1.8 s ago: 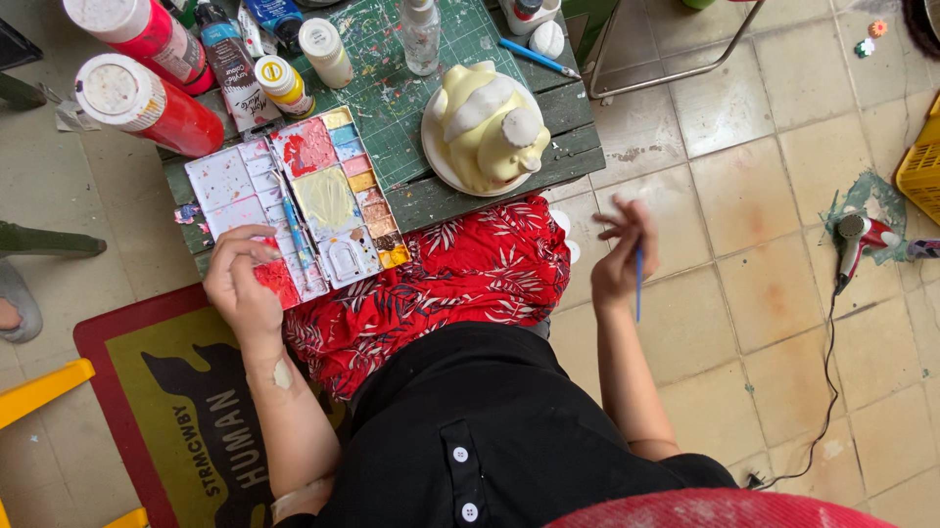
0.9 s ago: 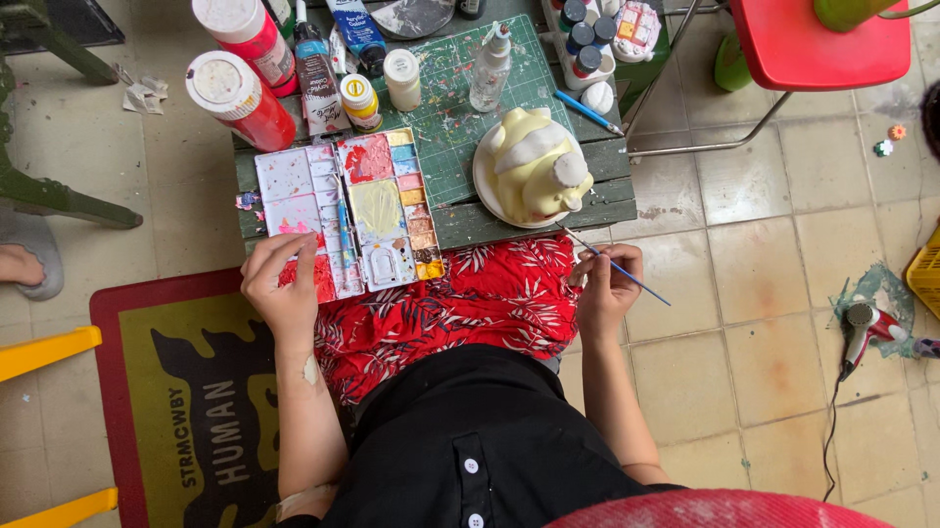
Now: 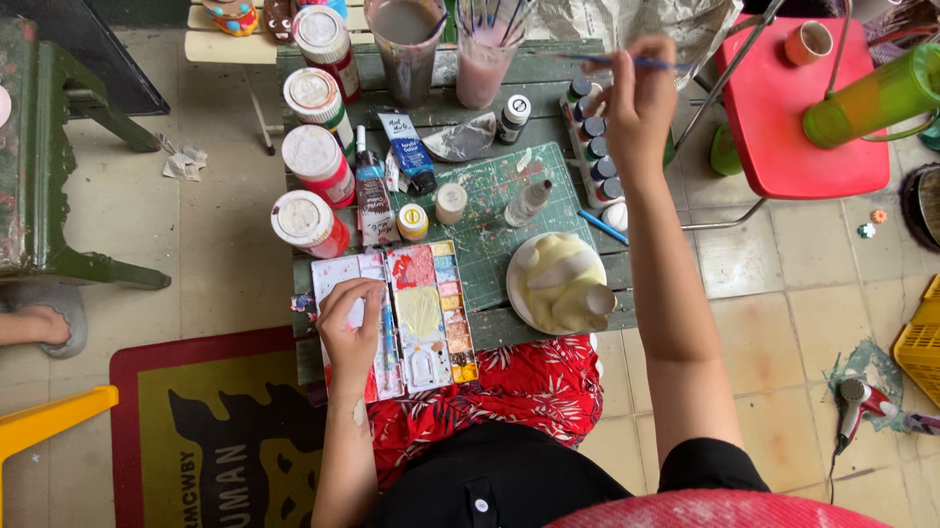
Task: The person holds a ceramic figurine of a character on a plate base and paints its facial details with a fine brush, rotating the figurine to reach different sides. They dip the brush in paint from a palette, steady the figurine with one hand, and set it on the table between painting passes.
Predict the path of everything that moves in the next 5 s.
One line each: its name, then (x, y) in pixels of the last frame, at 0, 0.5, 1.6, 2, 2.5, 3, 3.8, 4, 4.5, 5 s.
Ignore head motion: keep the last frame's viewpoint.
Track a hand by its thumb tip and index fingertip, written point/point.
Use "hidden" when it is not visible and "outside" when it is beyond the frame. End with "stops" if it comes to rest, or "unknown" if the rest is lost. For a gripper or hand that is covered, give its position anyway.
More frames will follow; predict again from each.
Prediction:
fine blue-handled paintbrush: (624, 62) outside outside outside outside outside outside (568, 27) (546, 437) (485, 419)
left hand: (376, 289)/(376, 284) (331, 242)/(331, 238) (328, 243)/(329, 239) (318, 249)/(319, 245) (329, 262)/(330, 258) (322, 272)/(323, 267) (330, 284)/(330, 280) (331, 325)/(331, 316) (385, 460)/(378, 453) (394, 410)/(381, 405)
right hand: (622, 51)/(626, 54) outside (486, 4)/outside outside outside outside outside outside (540, 435)/(555, 431) (470, 415)/(469, 410)

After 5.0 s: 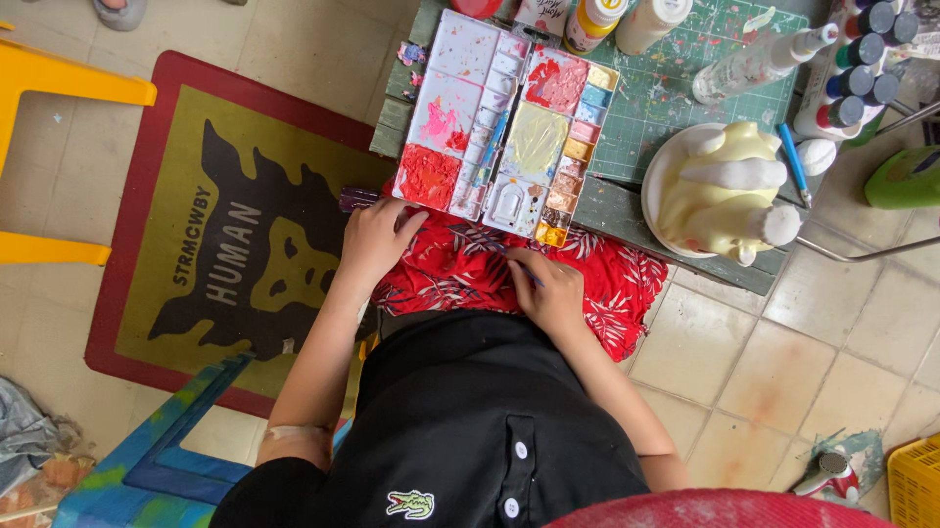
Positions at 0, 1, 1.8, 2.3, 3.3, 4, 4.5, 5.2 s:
fine blue-handled paintbrush: (526, 273) (563, 267) (497, 245) (492, 244) (510, 241) (559, 251) (580, 256) (826, 346)
left hand: (424, 218)/(412, 206) (433, 228)/(428, 224) (443, 233)/(434, 221) (447, 238)/(444, 227) (450, 239)/(432, 238) (461, 263)/(460, 251) (471, 258)/(469, 253) (500, 220)/(508, 217)
right hand: (511, 262)/(513, 254) (562, 260)/(560, 264) (501, 245)/(499, 242) (493, 242)/(496, 240) (541, 235)/(533, 236) (607, 237)/(587, 244) (626, 249)/(607, 251) (810, 386)/(810, 359)

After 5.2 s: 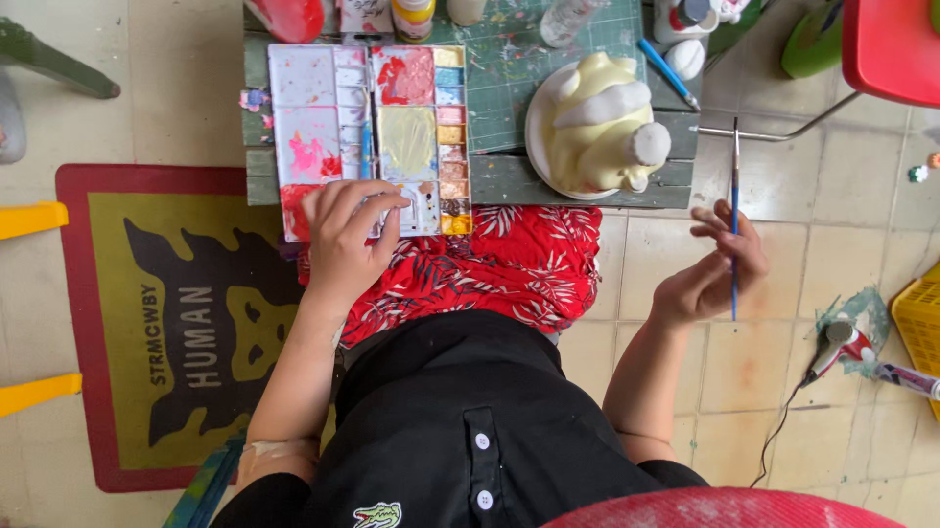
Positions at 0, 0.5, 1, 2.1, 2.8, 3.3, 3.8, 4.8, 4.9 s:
pale yellow ceramic figurine on white base: (598, 128) (603, 132) (602, 188) (589, 166) (602, 105) (595, 95) (592, 97) (603, 118) (603, 117)
fine blue-handled paintbrush: (734, 220) (679, 152) (689, 149) (673, 53) (591, 299) (524, 225) (514, 225) (644, 236) (641, 234)
left hand: (396, 209)/(401, 204) (457, 215)/(454, 205) (525, 246)/(538, 152) (558, 239)/(612, 120) (584, 190)/(593, 15) (576, 178)/(581, 3) (577, 184)/(581, 6) (596, 193)/(594, 38) (596, 192)/(593, 41)
right hand: (731, 263)/(728, 238) (627, 181)/(670, 162) (633, 171)/(684, 165) (598, 110)/(661, 65) (599, 307)/(593, 291) (512, 212)/(513, 207) (507, 216)/(505, 210) (630, 201)/(627, 190) (625, 195)/(623, 186)

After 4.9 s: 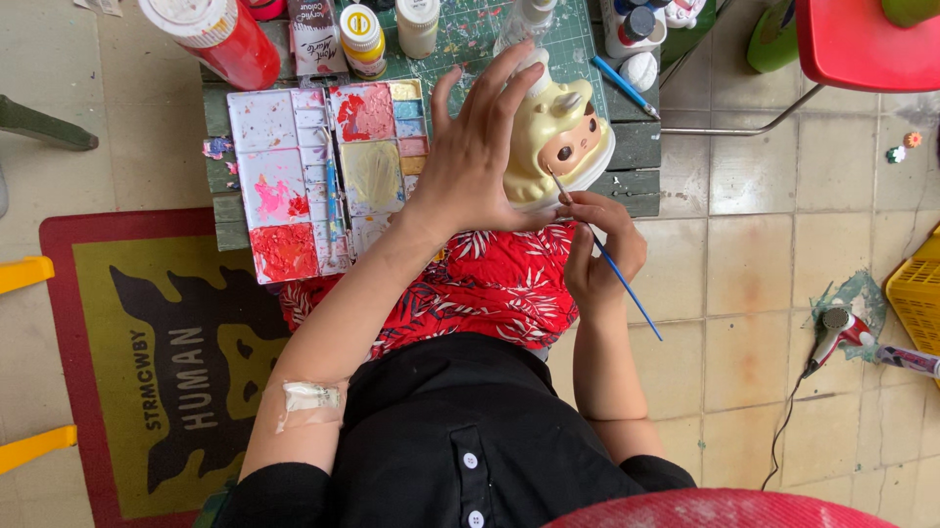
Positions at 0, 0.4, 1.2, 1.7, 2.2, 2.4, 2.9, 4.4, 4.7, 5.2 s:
fine blue-handled paintbrush: (604, 252) (594, 245) (600, 246) (599, 239) (593, 244) (594, 247) (674, 212) (670, 204) stops
left hand: (558, 212)/(530, 72) (564, 210)/(533, 74) (570, 208)/(535, 75) (574, 208)/(538, 78) (566, 205)/(537, 77) (565, 205)/(535, 78) (570, 214)/(539, 78) (578, 210)/(548, 84) stops
right hand: (585, 214)/(580, 206) (575, 209)/(573, 200) (582, 204)/(580, 194) (585, 196)/(581, 186) (574, 199)/(573, 192) (575, 204)/(575, 196) (615, 183)/(620, 180) (610, 170)/(606, 168) (617, 172)/(606, 172) (609, 171)/(601, 171)

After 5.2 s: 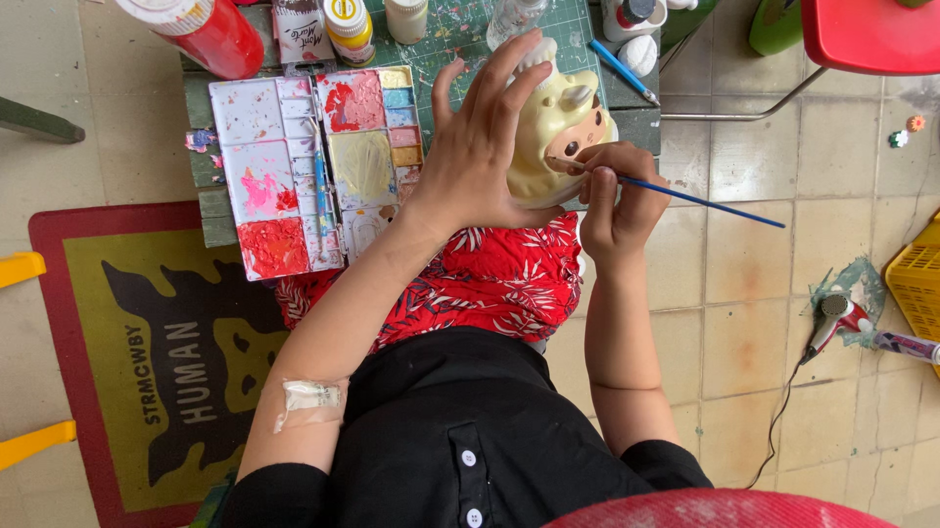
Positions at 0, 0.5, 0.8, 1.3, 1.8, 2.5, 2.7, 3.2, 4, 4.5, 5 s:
fine blue-handled paintbrush: (667, 191) (669, 191) (675, 194) (654, 207) (660, 203) (685, 202) (679, 201) (687, 206) (672, 210) (659, 215) (657, 215)
right hand: (605, 160)/(596, 159) (616, 153)/(609, 150) (615, 166)/(604, 163) (598, 166)/(591, 170) (609, 156)/(603, 153) (650, 183)/(633, 177) (633, 182)/(619, 178) (634, 179)/(623, 174) (620, 176)/(609, 174) (607, 178)/(598, 177) (604, 175)/(596, 175)

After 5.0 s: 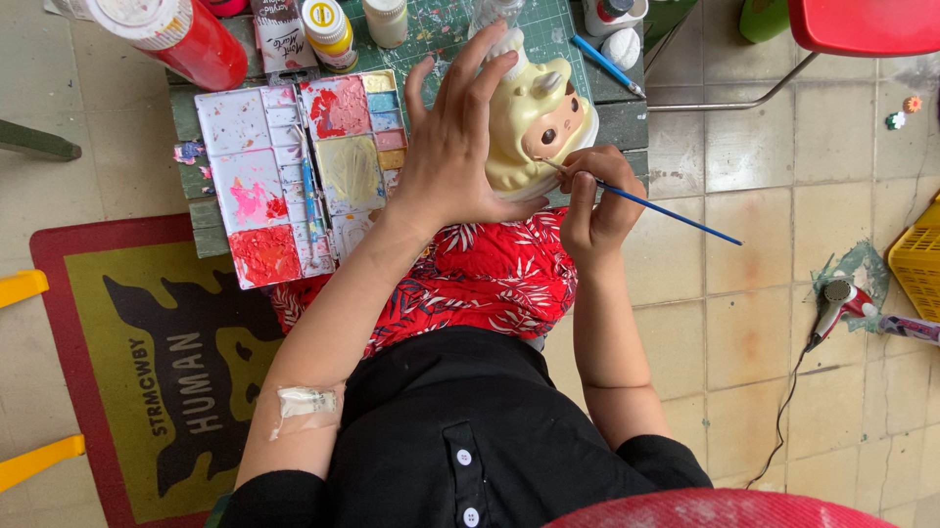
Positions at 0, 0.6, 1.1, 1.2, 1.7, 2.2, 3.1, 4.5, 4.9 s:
pale yellow ceramic figurine on white base: (538, 122) (536, 121) (534, 121) (534, 121) (534, 123) (532, 148) (521, 165) (499, 120) (509, 136)
fine blue-handled paintbrush: (639, 201) (652, 198) (671, 195) (665, 194) (665, 186) (646, 192) (635, 223) (550, 268) (625, 234)
left hand: (554, 196)/(507, 58) (550, 199)/(503, 58) (547, 203)/(502, 59) (546, 203)/(502, 59) (543, 204)/(501, 62) (522, 223)/(519, 86) (513, 240)/(505, 109) (482, 205)/(476, 41) (492, 219)/(482, 75)
right hand: (584, 164)/(577, 164) (597, 163)/(586, 164) (617, 162)/(604, 161) (610, 165)/(599, 163) (614, 163)/(601, 161) (642, 165)/(637, 140) (632, 202)/(622, 175) (504, 243)/(503, 239) (578, 195)/(583, 191)

